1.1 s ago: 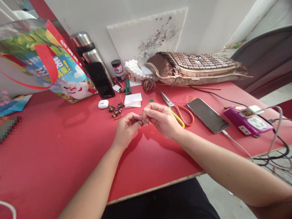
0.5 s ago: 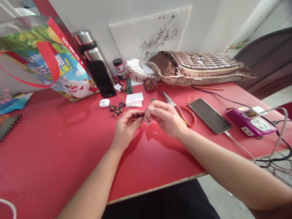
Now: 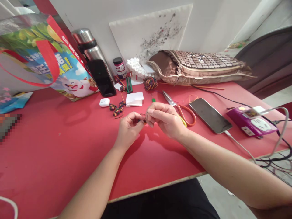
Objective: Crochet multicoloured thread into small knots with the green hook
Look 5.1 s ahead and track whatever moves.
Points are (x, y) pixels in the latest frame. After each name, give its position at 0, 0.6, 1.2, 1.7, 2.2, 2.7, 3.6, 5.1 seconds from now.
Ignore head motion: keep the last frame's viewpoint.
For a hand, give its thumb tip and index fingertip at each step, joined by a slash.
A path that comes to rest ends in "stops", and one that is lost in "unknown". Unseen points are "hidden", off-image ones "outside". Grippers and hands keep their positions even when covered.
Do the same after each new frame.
multicoloured thread with a small knot: (144, 120) (149, 125) (138, 118) (145, 122) (146, 123) (141, 120) (143, 123) (142, 120)
left hand: (147, 121)/(146, 122) (152, 124)/(149, 126) (139, 114)/(135, 114) (150, 121)/(147, 124) (150, 122)/(149, 124) (142, 116)/(138, 114) (140, 121)/(142, 120) (140, 116)/(138, 119)
right hand: (147, 113)/(153, 120) (150, 100)/(150, 107) (143, 117)/(150, 120) (140, 116)/(150, 118) (143, 108)/(149, 114) (152, 114)/(155, 124) (141, 122)/(142, 117) (137, 119)/(137, 114)

